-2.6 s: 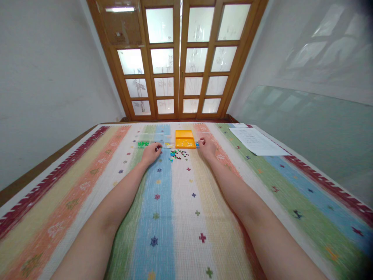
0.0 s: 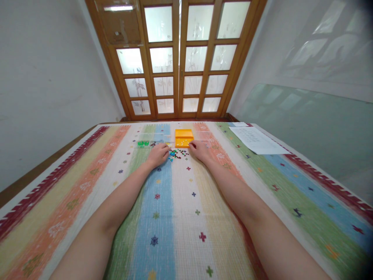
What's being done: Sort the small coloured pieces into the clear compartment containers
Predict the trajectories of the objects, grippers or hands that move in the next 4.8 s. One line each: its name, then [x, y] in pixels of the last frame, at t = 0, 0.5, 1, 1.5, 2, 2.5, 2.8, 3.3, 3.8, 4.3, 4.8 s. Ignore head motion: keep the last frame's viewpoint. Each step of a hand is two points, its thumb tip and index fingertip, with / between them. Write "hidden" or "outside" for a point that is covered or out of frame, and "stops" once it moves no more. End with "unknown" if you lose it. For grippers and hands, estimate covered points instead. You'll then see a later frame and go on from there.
left hand: [168, 153]/[172, 152] [178, 162]/[183, 162] [179, 163]/[184, 161] [170, 153]/[173, 149] [160, 148]/[162, 144] [159, 148]/[160, 142] [170, 155]/[174, 148] [185, 167]/[189, 160] [181, 163]/[185, 159] [179, 160]/[183, 160] [179, 160]/[184, 160]

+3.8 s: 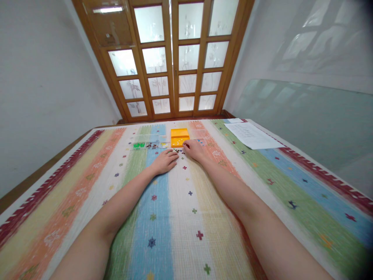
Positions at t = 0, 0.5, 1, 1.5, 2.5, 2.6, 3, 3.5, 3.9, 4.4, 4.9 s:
left hand: [177, 163]/[181, 158] [175, 160]/[180, 159] [175, 160]/[180, 159] [162, 149]/[165, 147] [183, 164]/[186, 156] [184, 164]/[187, 156] [180, 160]/[183, 158] [175, 158]/[177, 158] [174, 157]/[176, 157] [174, 156]/[175, 155] [169, 150]/[170, 151]

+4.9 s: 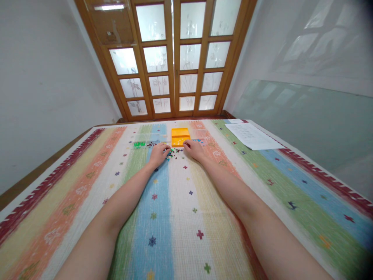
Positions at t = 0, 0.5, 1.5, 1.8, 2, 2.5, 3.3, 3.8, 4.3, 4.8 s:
small dark bead: [170, 149] [152, 142] hidden hidden hidden hidden hidden hidden hidden hidden
small dark bead: hidden hidden hidden hidden [174, 154] [170, 148] [156, 142] hidden hidden hidden
left hand: [170, 150]/[171, 150] [153, 142]/[154, 141] [176, 159]/[178, 160] [176, 158]/[177, 158] [173, 156]/[175, 156] [170, 151]/[171, 150] [155, 143]/[157, 140] [150, 145]/[151, 138] [167, 150]/[170, 150] [175, 158]/[176, 159]

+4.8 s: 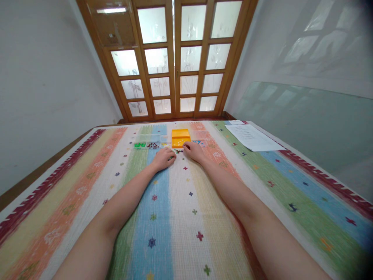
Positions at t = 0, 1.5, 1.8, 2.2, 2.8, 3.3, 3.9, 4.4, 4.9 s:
small dark bead: hidden hidden hidden hidden [175, 156] [169, 149] [151, 143] hidden hidden
left hand: [175, 158]/[177, 159] [175, 159]/[179, 160] [174, 157]/[179, 159] [174, 158]/[178, 158] [174, 158]/[176, 159] [168, 151]/[169, 151] [152, 143]/[153, 141] [155, 144]/[155, 140] [169, 153]/[172, 152]

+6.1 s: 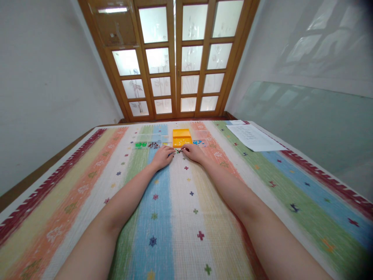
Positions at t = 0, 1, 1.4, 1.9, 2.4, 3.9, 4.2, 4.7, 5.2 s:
small blue bead: hidden [172, 157] [171, 157] [175, 152] [178, 149] [190, 141] [191, 140] hidden hidden
left hand: [174, 154]/[178, 153] [159, 146]/[161, 142] [160, 147]/[163, 145] [161, 147]/[163, 145] [161, 148]/[164, 146] [169, 153]/[172, 153] [170, 153]/[173, 153] [172, 155]/[175, 152] [175, 158]/[178, 155]
right hand: [183, 150]/[181, 150] [174, 158]/[171, 158] [172, 159]/[172, 160] [176, 155]/[175, 156] [180, 152]/[178, 153] [191, 143]/[190, 142] [192, 143]/[191, 142] [187, 143]/[187, 142] [185, 145]/[185, 144]

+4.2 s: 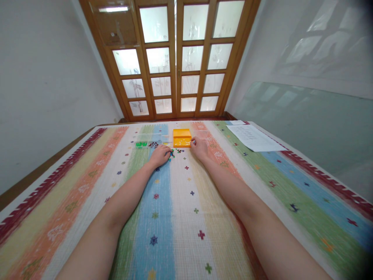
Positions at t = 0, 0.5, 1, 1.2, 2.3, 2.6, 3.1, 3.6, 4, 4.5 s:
left hand: [170, 153]/[173, 153] [172, 154]/[176, 151] [176, 158]/[179, 154] [176, 157]/[179, 155] [176, 156]/[179, 155] [170, 149]/[174, 147] [147, 139]/[150, 139] [142, 142]/[145, 139] [166, 150]/[170, 149] [167, 153]/[170, 153]
right hand: [192, 143]/[191, 142] [187, 143]/[187, 142] [185, 145]/[186, 144] [186, 145]/[185, 144] [186, 145]/[185, 146] [185, 147]/[183, 147] stops

